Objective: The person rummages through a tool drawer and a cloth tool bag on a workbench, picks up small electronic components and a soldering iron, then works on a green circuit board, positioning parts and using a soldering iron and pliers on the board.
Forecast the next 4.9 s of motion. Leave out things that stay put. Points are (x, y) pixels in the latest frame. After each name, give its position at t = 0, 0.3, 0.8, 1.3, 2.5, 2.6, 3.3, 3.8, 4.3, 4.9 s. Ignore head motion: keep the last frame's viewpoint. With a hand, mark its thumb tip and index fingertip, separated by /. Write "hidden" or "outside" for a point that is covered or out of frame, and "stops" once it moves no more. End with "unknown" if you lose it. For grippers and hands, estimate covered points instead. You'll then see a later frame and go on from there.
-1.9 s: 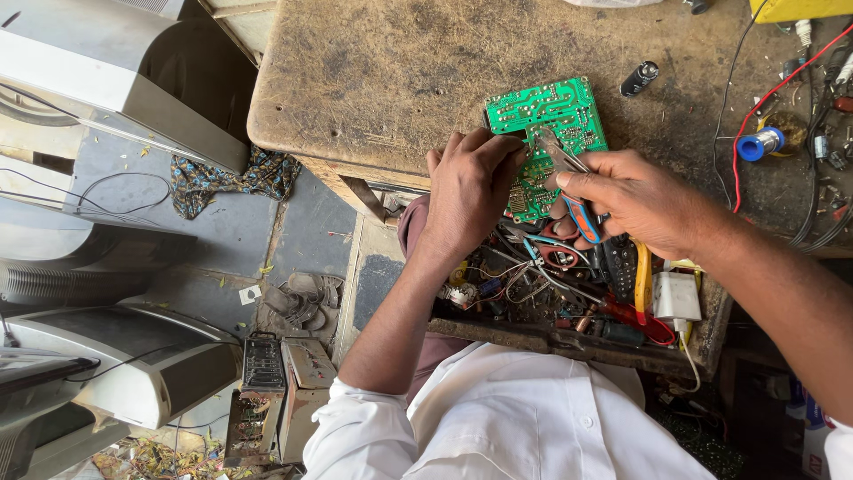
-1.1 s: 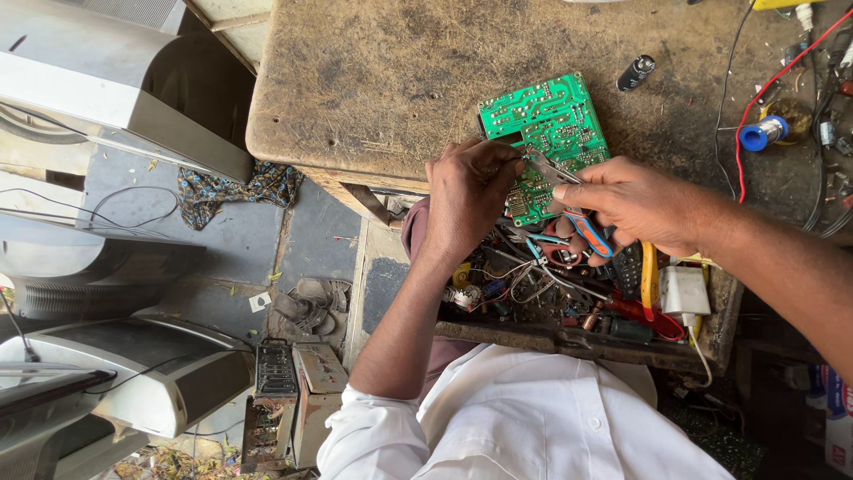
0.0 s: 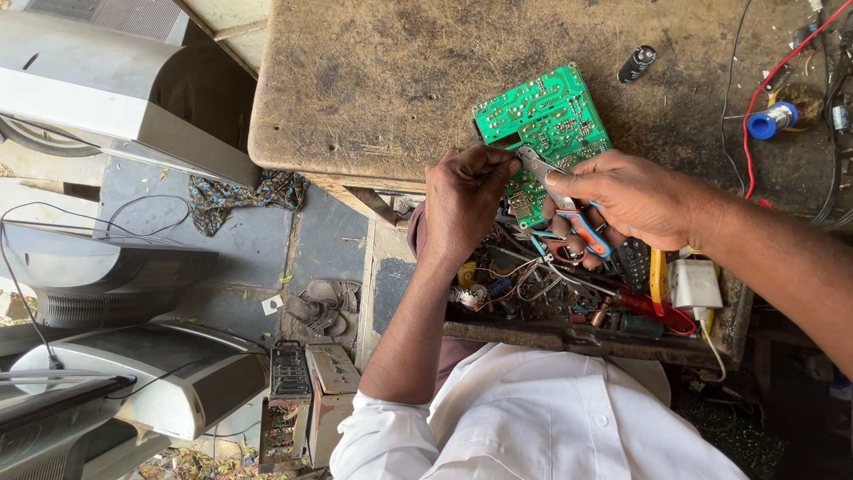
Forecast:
blue and orange handled pliers: (561, 196) (561, 196) (615, 164) (578, 203) (562, 197) (562, 195) (729, 228) (763, 288) (719, 258) (598, 157)
green circuit board: (542, 137) (541, 136) (541, 142) (546, 140) (543, 138) (543, 138) (567, 149) (567, 149) (565, 149) (549, 148)
left hand: (512, 165)/(510, 157) (511, 165)/(509, 159) (514, 163)/(510, 155) (522, 174)/(512, 173) (514, 169)/(507, 170) (511, 169)/(504, 171) (547, 92)/(542, 90) (533, 63)/(528, 40) (546, 156)/(542, 136) (541, 150)/(544, 135)
right hand: (547, 180)/(551, 224) (551, 177)/(556, 221) (610, 175)/(582, 181) (567, 196)/(562, 219) (548, 187)/(556, 224) (550, 177)/(557, 215) (712, 242)/(688, 231) (756, 294)/(738, 277) (694, 253)/(705, 230) (613, 171)/(612, 136)

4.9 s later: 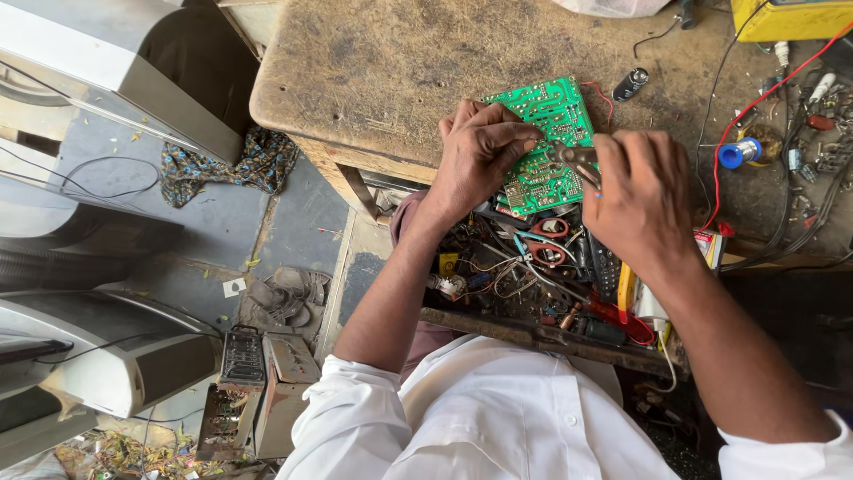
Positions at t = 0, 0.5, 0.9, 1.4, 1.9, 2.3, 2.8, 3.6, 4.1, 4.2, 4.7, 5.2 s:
blue and orange handled pliers: (584, 161) (571, 146) (570, 149) (568, 149) (565, 146) (564, 147) (771, 73) (583, 132) (569, 135) (569, 136) (564, 137) (561, 142)
left hand: (533, 148)/(538, 134) (535, 142)/(532, 132) (534, 142)/(532, 132) (536, 143)/(530, 136) (537, 141)/(529, 137) (535, 140)/(526, 138) (530, 139)/(528, 135) (538, 128)/(528, 125) (535, 131)/(526, 130) stops
right hand: (595, 176)/(599, 142) (585, 167)/(587, 130) (584, 166)/(590, 143) (581, 168)/(593, 151) (576, 167)/(592, 153) (576, 165)/(591, 153) (685, 102)/(690, 100) (592, 148)/(603, 111) (579, 152)/(585, 122) (579, 150)/(586, 126) (571, 155)/(586, 141) (563, 158)/(584, 142)

